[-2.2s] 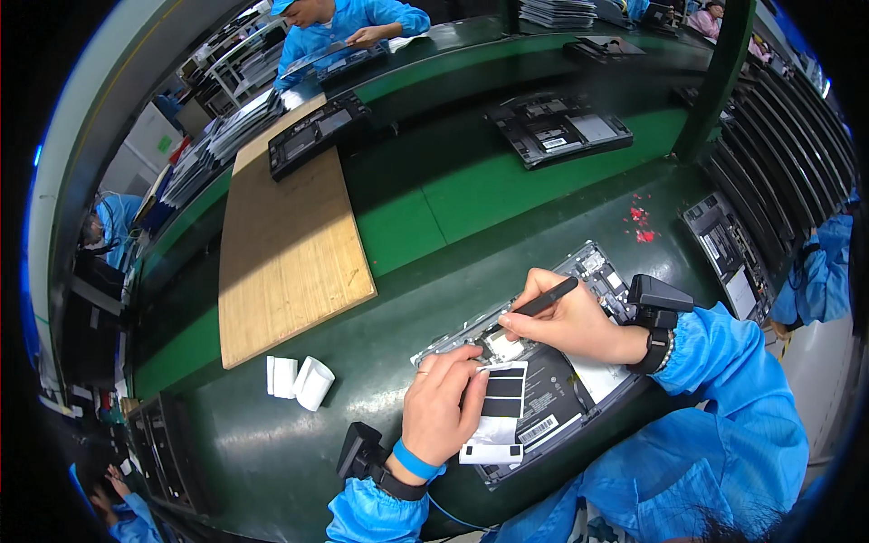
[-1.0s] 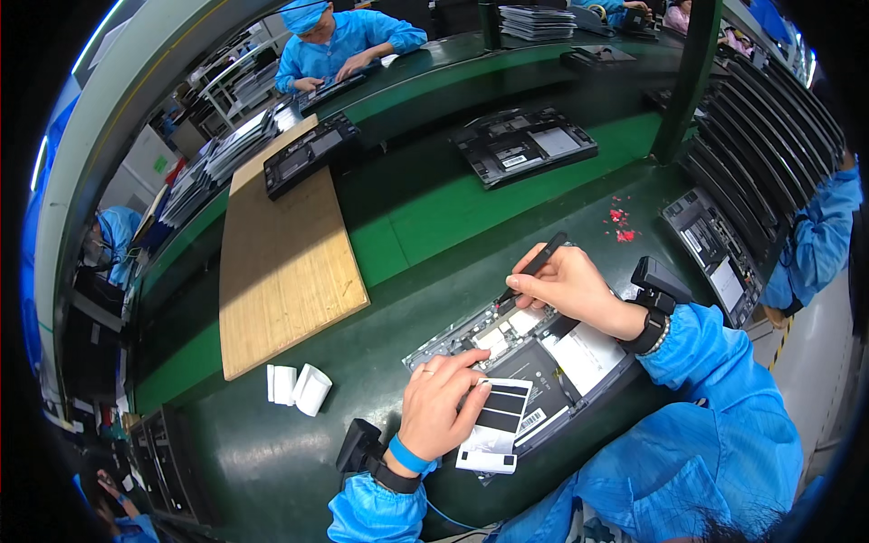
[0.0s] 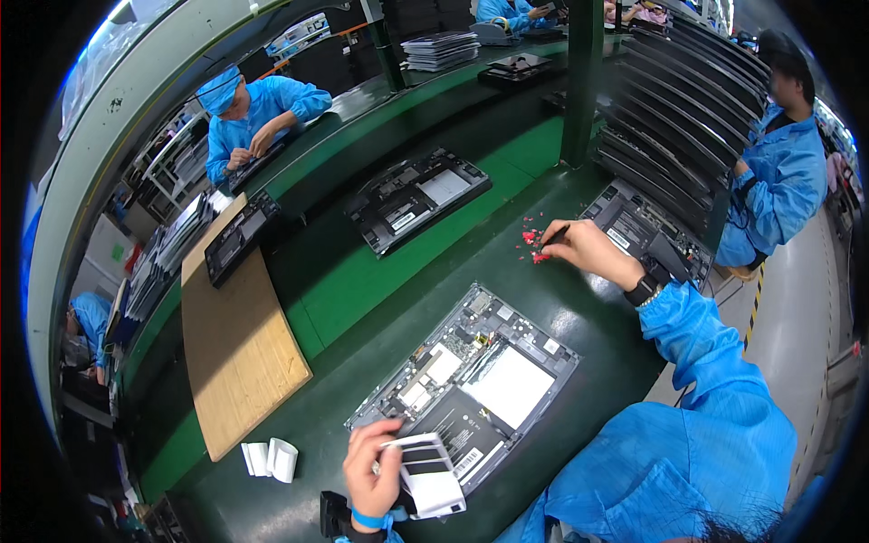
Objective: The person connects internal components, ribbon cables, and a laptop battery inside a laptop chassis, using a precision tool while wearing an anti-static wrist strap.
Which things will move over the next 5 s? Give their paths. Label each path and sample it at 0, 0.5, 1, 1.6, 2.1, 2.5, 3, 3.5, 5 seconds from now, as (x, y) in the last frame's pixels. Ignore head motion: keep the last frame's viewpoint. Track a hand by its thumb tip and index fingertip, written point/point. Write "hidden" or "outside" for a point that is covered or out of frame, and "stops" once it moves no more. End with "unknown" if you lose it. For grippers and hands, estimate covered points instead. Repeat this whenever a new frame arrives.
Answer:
black tweezers: (555, 238) (564, 345) (497, 247) (444, 176) (559, 296) (592, 306) (487, 373) (494, 368) (529, 340)
white backing sheet with black tape strips: (429, 474) (471, 519) (276, 459) (365, 272) (397, 542) (459, 494) (479, 454) (483, 454) (469, 450)
open laptop chassis: (468, 390) (459, 390) (295, 324) (246, 282) stops
open laptop chassis: (418, 201) (418, 201) (418, 201) (391, 215) (439, 369) (464, 400) stops
left hand: (394, 449)/(394, 447) (428, 497)/(427, 487) (251, 447)/(254, 415) (344, 258)/(356, 258) (385, 532)/(400, 529) (417, 479)/(420, 477) (450, 422)/(444, 421) (458, 426)/(451, 425) (447, 423)/(445, 421)
right hand: (548, 246)/(548, 238) (558, 361)/(569, 352) (352, 267)/(368, 278) (442, 181)/(458, 183) (546, 304)/(542, 296) (565, 320)/(562, 335) (478, 399)/(458, 378) (482, 390)/(474, 378) (517, 344)/(520, 335)

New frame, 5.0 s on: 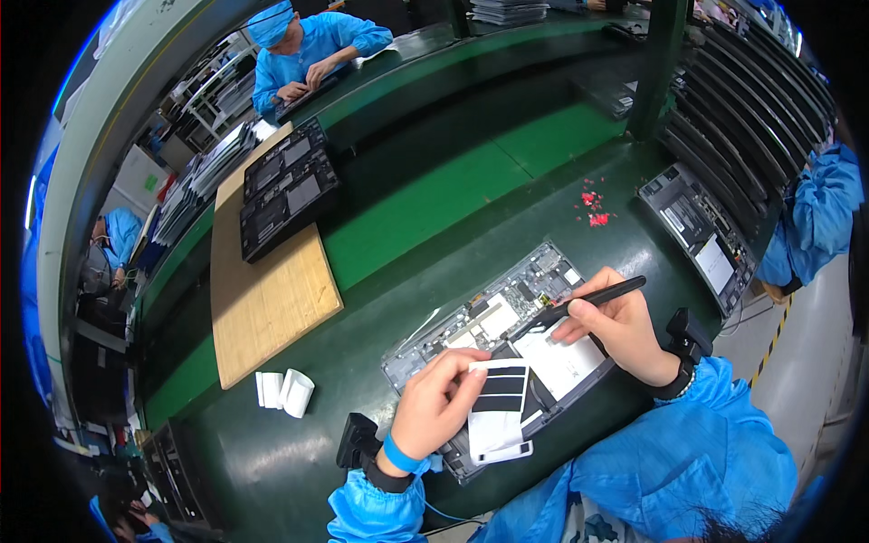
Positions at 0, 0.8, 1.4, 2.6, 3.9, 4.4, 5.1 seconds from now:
black tweezers: (581, 303) (554, 352) (550, 363) (549, 328) (532, 296) (496, 292) (489, 303)
white backing sheet with black tape strips: (498, 409) (527, 417) (523, 431) (524, 426) (498, 433) (460, 425) (456, 423)
left hand: (481, 376)/(479, 374) (505, 394)/(493, 367) (502, 394)/(500, 384) (504, 384)/(501, 385) (489, 394)/(485, 391) (458, 374)/(452, 369) (452, 380)/(446, 373)
right hand: (570, 305)/(572, 296) (530, 370)/(523, 355) (529, 382)/(523, 362) (535, 354)/(519, 338) (513, 320)/(510, 305) (467, 310)/(483, 302) (462, 320)/(479, 313)

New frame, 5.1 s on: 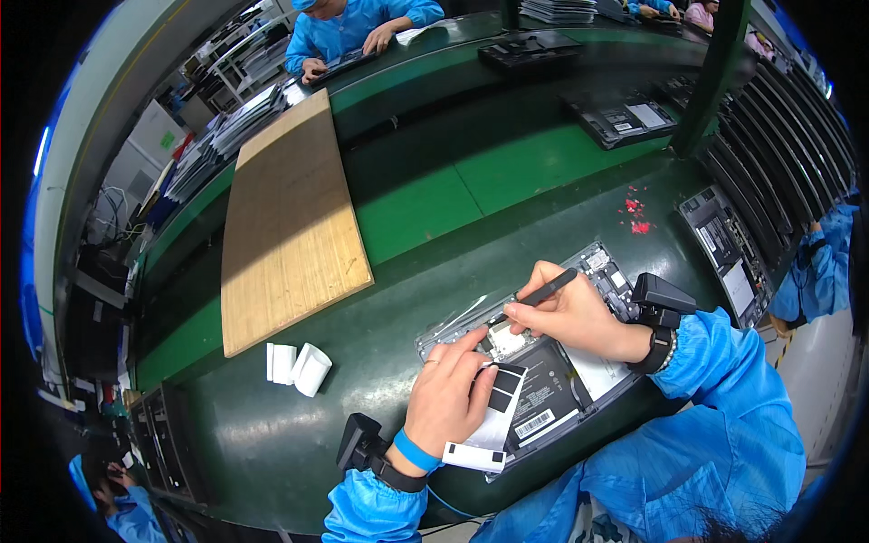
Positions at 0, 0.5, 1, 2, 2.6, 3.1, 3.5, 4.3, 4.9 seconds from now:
black tweezers: (540, 295) (595, 332) (603, 321) (614, 216) (594, 216) (629, 180) (646, 324) (430, 114) (628, 125)
white backing sheet with black tape strips: (492, 415) (548, 415) (548, 410) (567, 375) (569, 373) (569, 369) (503, 474) (473, 315) (533, 217)
open laptop chassis: (540, 357) (540, 357) (540, 357) (540, 357) (540, 357) (540, 357) (538, 345) (309, 168) (309, 168)
open laptop chassis: (621, 119) (621, 119) (621, 119) (621, 119) (621, 119) (621, 119) (621, 119) (621, 119) (564, 150)
left hand: (491, 370)/(486, 362) (521, 372)/(517, 364) (543, 363)/(538, 360) (586, 328)/(578, 321) (582, 333)/(575, 324) (569, 325)/(560, 321) (468, 444)/(470, 427) (453, 256)/(463, 253) (470, 196)/(481, 187)
right hand: (512, 308)/(528, 304) (579, 343)/(577, 322) (584, 343)/(573, 326) (604, 230)/(601, 232) (588, 238)/(586, 239) (609, 199)/(605, 202) (637, 338)/(630, 306) (428, 109)/(430, 118) (618, 139)/(620, 156)

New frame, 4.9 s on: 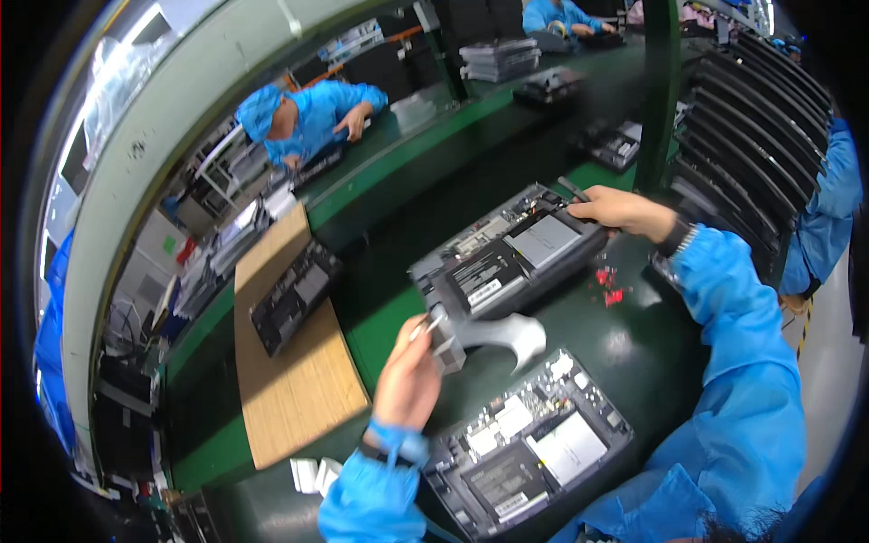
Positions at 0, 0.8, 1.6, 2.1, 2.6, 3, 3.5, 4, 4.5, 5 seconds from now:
black tweezers: (576, 191) (595, 413) (563, 428) (577, 400) (570, 403) (598, 420) (580, 417) (594, 339) (554, 318) (550, 321)
white backing sheet with black tape strips: (486, 335) (519, 507) (528, 507) (514, 506) (514, 507) (540, 497) (529, 498) (533, 490) (541, 469) (541, 467)
open laptop chassis: (509, 252) (526, 443) stops
left hand: (423, 332)/(433, 318) (516, 477)/(508, 461) (520, 470)/(514, 467) (522, 470)/(517, 464) (523, 472)/(518, 465) (532, 466)/(528, 459) (531, 461)/(530, 457) (547, 451)/(542, 445) (555, 429)/(546, 420) (556, 428)/(549, 419)
right hand: (568, 211)/(576, 225) (578, 438)/(569, 432) (545, 453)/(540, 440) (548, 417)/(561, 406) (542, 419)/(556, 408) (574, 432)/(578, 415) (562, 439)/(557, 423) (582, 356)/(581, 347) (550, 345)/(551, 338) (547, 348)/(549, 338)

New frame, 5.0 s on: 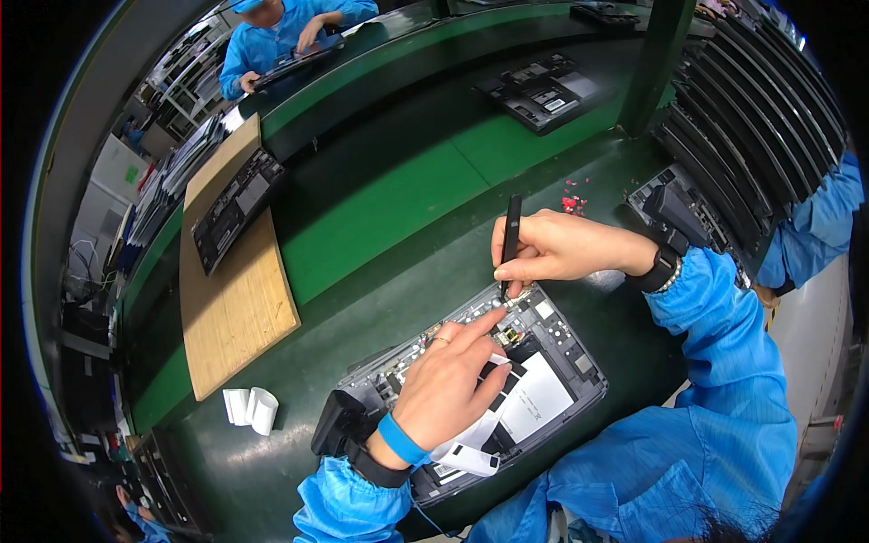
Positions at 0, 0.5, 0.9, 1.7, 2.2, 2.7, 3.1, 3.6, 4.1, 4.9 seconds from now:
black tweezers: (509, 243) (528, 218) (541, 338) (526, 360) (461, 322) (443, 330) (448, 322) (462, 291) (467, 284) (609, 211)
white backing sheet with black tape strips: (482, 417) (480, 417) (467, 438) (441, 459) (406, 450) (400, 453) (404, 456) (373, 451) (377, 446) (345, 472)
left hand: (503, 372)/(496, 360) (502, 360)/(492, 348) (475, 396)/(474, 382) (441, 416)/(435, 409) (412, 402)/(405, 396) (402, 409)/(397, 402) (411, 408)/(402, 404) (370, 410)/(373, 405) (376, 406)/(378, 403) (303, 435)/(308, 427)
right hand: (502, 274)/(506, 264) (514, 244)/(514, 234) (517, 366)/(509, 346) (486, 393)/(481, 378) (434, 346)/(448, 330) (415, 348)/(437, 340) (422, 338)/(442, 330) (442, 306)/(457, 303) (446, 299)/(457, 298) (594, 219)/(601, 208)

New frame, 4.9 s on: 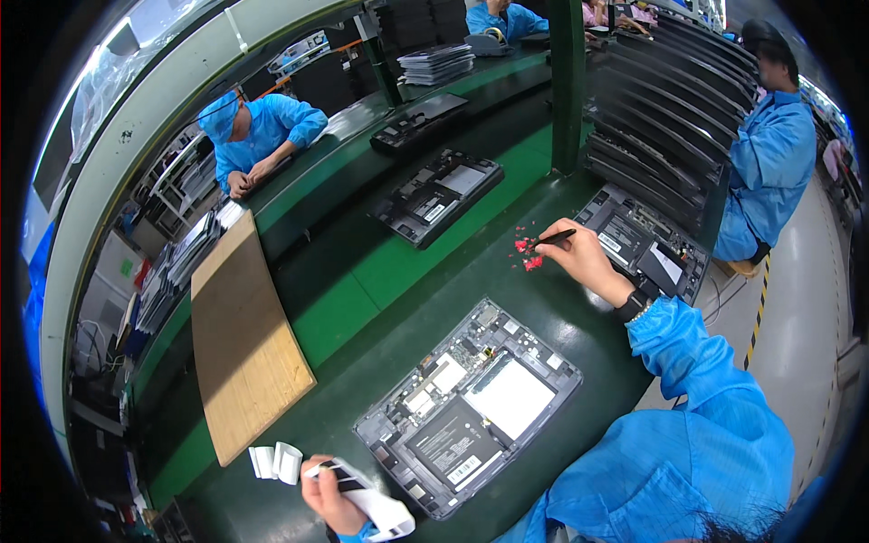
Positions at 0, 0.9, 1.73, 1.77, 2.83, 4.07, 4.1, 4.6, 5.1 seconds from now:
black tweezers: (553, 239) (400, 262) (463, 189) (471, 195) (495, 366) (500, 342) (499, 341) (497, 364) (496, 363)
white backing sheet with black tape strips: (369, 498) (335, 536) (396, 301) (392, 311) (457, 455) (449, 454) (446, 453) (450, 462) (449, 463)
open laptop chassis: (468, 409) (328, 345) (245, 269) stops
open laptop chassis: (437, 197) (437, 197) (422, 234) (421, 243) (452, 395) stops
left hand: (329, 467)/(332, 461) (309, 515)/(308, 506) (369, 272)/(376, 270) (365, 281)/(373, 278) (457, 423)/(454, 412) (452, 422)/(446, 417) (451, 420)/(445, 415) (457, 424)/(451, 417) (457, 428)/(451, 419)
right hand: (542, 249)/(546, 239) (395, 275)/(404, 289) (464, 197)/(480, 202) (471, 204)/(486, 210) (481, 385)/(467, 371) (486, 362)/(483, 348) (485, 362)/(484, 349) (471, 378)/(478, 369) (472, 375)/(480, 367)

